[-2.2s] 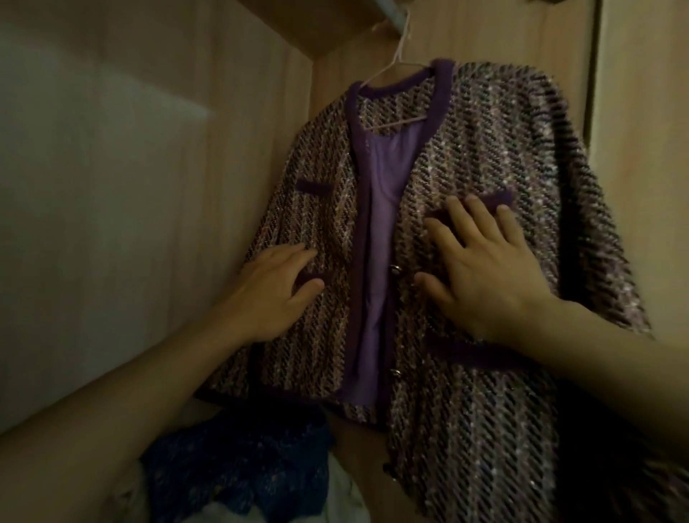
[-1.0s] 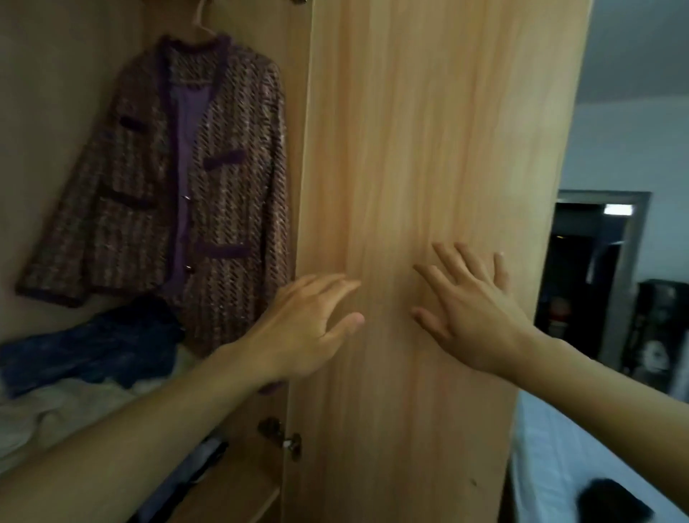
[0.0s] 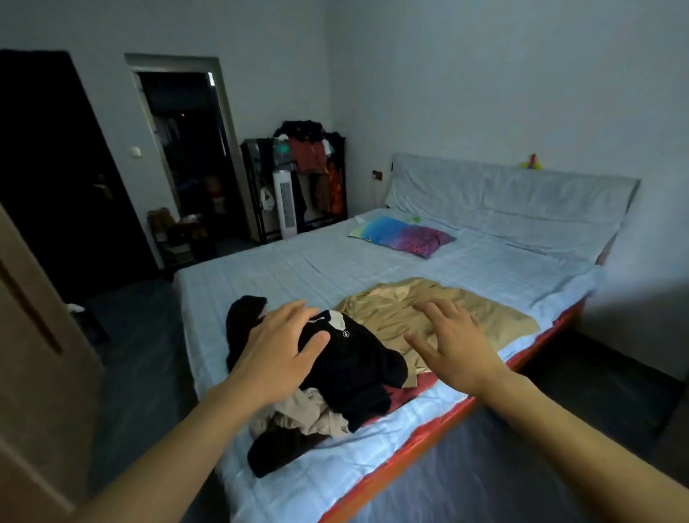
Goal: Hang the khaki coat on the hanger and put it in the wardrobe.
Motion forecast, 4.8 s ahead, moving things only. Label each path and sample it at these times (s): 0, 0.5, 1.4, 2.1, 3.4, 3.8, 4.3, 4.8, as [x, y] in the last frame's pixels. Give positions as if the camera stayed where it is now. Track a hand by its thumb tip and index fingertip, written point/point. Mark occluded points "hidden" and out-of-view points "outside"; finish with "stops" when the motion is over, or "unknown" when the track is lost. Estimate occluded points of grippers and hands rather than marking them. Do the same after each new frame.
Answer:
khaki coat: [415, 315] [415, 315] [415, 315] [415, 315] [409, 321] [414, 323] [427, 302] [443, 286]
pink wire hanger: hidden hidden hidden hidden [400, 325] [400, 325] [441, 301] [438, 263]
left hand: [325, 328]/[319, 304] [420, 315]/[412, 301] [429, 276]/[421, 281] [414, 271]/[405, 271] [422, 354]/[420, 365] [417, 350]/[416, 354] [456, 326]/[460, 322] [456, 290]/[458, 291]
right hand: [407, 333]/[411, 310] [478, 313]/[480, 300] [459, 271]/[460, 263] [428, 255]/[421, 254] [432, 341]/[410, 341] [430, 339]/[417, 340] [434, 307]/[423, 306] [422, 277]/[410, 273]

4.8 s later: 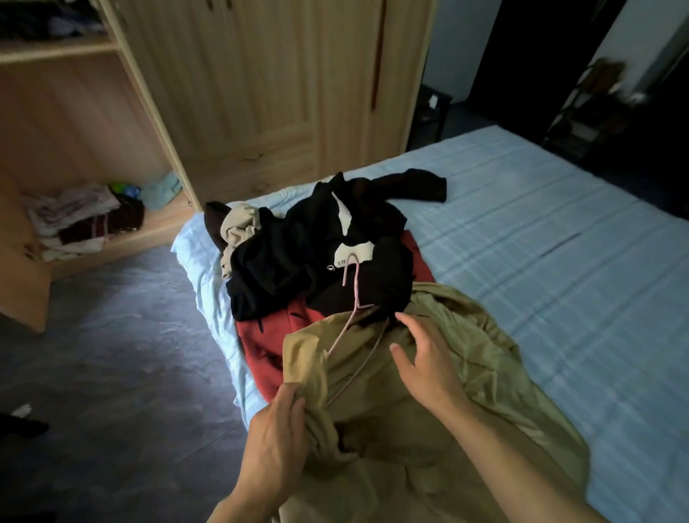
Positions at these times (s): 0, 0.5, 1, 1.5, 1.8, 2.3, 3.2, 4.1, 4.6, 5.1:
khaki coat: [420, 431] [458, 418] [429, 360] [359, 339] [361, 349] [352, 354] [362, 320] [348, 328] [335, 326] [340, 320]
pink wire hanger: [353, 334] [420, 255] [453, 178] [343, 236] [333, 248] [337, 254] [325, 220] [318, 259] [334, 234] [336, 227]
left hand: [302, 396]/[305, 407] [322, 343]/[342, 351] [314, 210]/[318, 221] [270, 252]/[269, 257] [273, 274]/[273, 275] [282, 294]/[285, 281] [232, 260]/[240, 259] [205, 279]/[220, 272] [244, 265]/[255, 260] [245, 258]/[254, 258]
right hand: [393, 343]/[396, 312] [504, 267]/[489, 249] [474, 270]/[480, 234] [413, 301]/[418, 288] [388, 310]/[394, 301] [389, 316]/[390, 319] [458, 231]/[452, 234] [456, 222]/[451, 225] [334, 279]/[331, 281] [391, 258]/[392, 234]

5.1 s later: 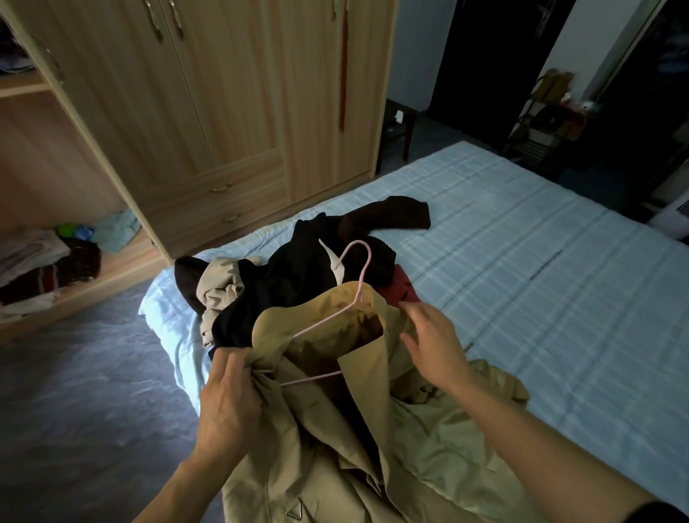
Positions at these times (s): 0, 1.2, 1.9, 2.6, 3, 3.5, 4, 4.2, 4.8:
khaki coat: [361, 431] [407, 482] outside hidden hidden hidden outside outside outside
pink wire hanger: [347, 326] [387, 293] [371, 208] hidden hidden hidden hidden hidden outside
left hand: [239, 370]/[250, 364] [335, 431]/[359, 385] unknown
right hand: [403, 335]/[400, 306] [477, 315]/[478, 323] [577, 268]/[570, 271] unknown

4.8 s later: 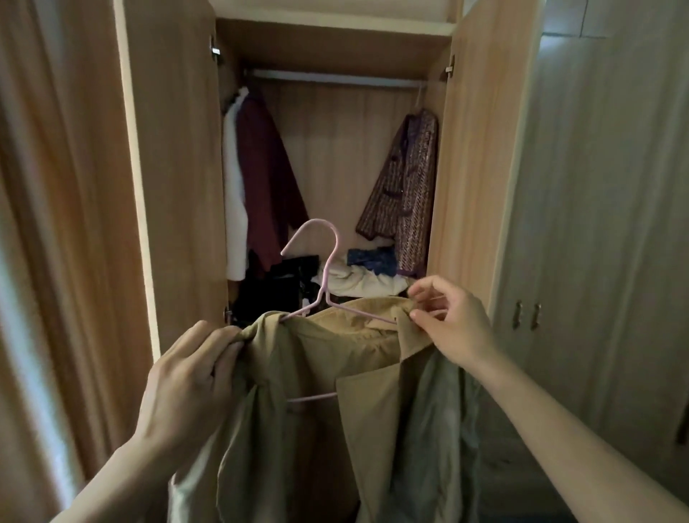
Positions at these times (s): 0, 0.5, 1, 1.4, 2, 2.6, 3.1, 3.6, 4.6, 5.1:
khaki coat: [328, 431] [354, 353] [335, 307] [342, 296] [349, 294] [353, 287] [360, 291] [354, 292] [342, 293] [339, 297]
pink wire hanger: [325, 315] [347, 279] [336, 245] [350, 240] [355, 237] [374, 232] [363, 245] [349, 244] [338, 247] [344, 250]
left hand: [232, 341]/[244, 338] [286, 288]/[290, 288] [290, 252]/[293, 252] [319, 248]/[321, 249] [324, 245]/[327, 238] [295, 239]/[298, 237] [331, 243]/[333, 232] [329, 251]/[333, 246] [318, 255]/[323, 249] [321, 256]/[325, 251]
right hand: [412, 314]/[408, 299] [400, 304]/[401, 300] [389, 258]/[387, 258] [371, 248]/[371, 254] [377, 244]/[376, 247] [392, 243]/[390, 242] [385, 253]/[382, 251] [379, 251]/[377, 239] [387, 247]/[382, 241] [366, 258]/[364, 259]

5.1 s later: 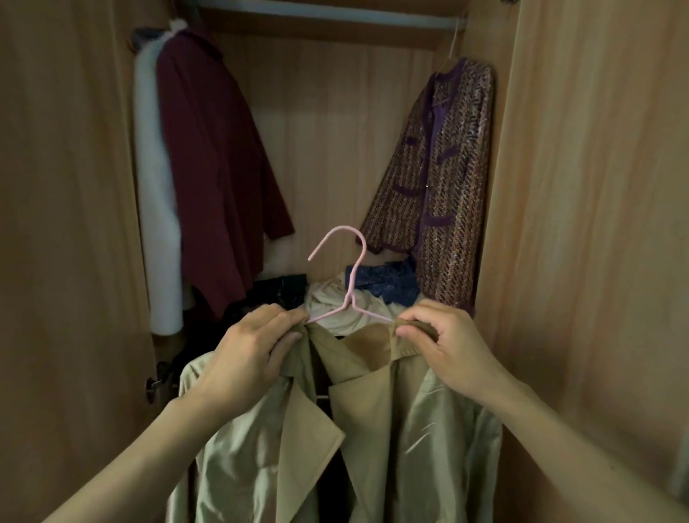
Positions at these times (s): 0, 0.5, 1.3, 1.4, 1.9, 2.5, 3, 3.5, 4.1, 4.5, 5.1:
khaki coat: [339, 431] [314, 420] [341, 278] [352, 253] [360, 202] [362, 147] [384, 118] [405, 116] [410, 136] [415, 146] [427, 160]
pink wire hanger: [350, 311] [335, 296] [361, 189] [368, 166] [371, 123] [362, 69] [381, 43] [399, 46] [402, 68] [401, 75] [409, 84]
left hand: [298, 329]/[307, 313] [246, 315]/[257, 303] [293, 199]/[293, 187] [300, 180]/[300, 167] [314, 134]/[317, 125] [325, 78]/[327, 73] [347, 57]/[349, 51] [373, 60]/[377, 54] [376, 84]/[383, 82] [389, 100]/[386, 84] [420, 141]/[420, 126]
right hand: [397, 328]/[391, 330] [393, 315]/[388, 308] [420, 218]/[422, 204] [425, 194]/[427, 183] [422, 139]/[423, 131] [415, 73]/[414, 68] [431, 41]/[429, 41] [441, 45]/[438, 45] [442, 64]/[438, 66] [425, 112]/[432, 76] [434, 122]/[443, 88]

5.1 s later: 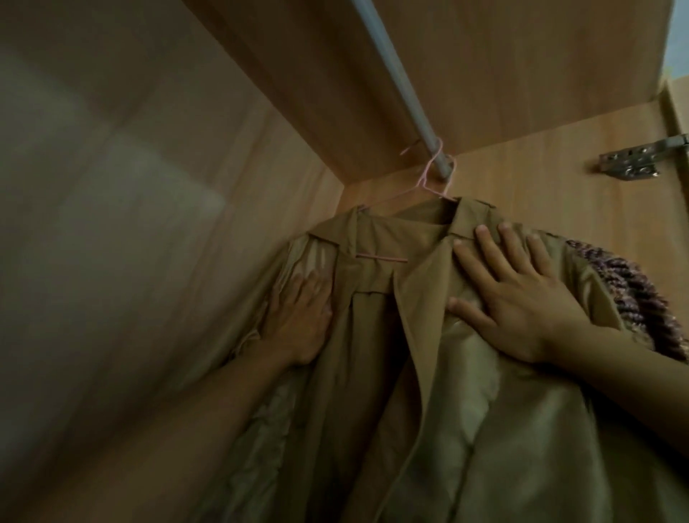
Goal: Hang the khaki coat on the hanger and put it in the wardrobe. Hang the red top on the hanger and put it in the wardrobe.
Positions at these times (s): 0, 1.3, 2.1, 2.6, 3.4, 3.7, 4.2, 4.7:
khaki coat: [404, 377] outside outside outside hidden hidden hidden hidden
left hand: [328, 305]/[326, 276] outside unknown
right hand: [450, 295]/[459, 237] outside unknown

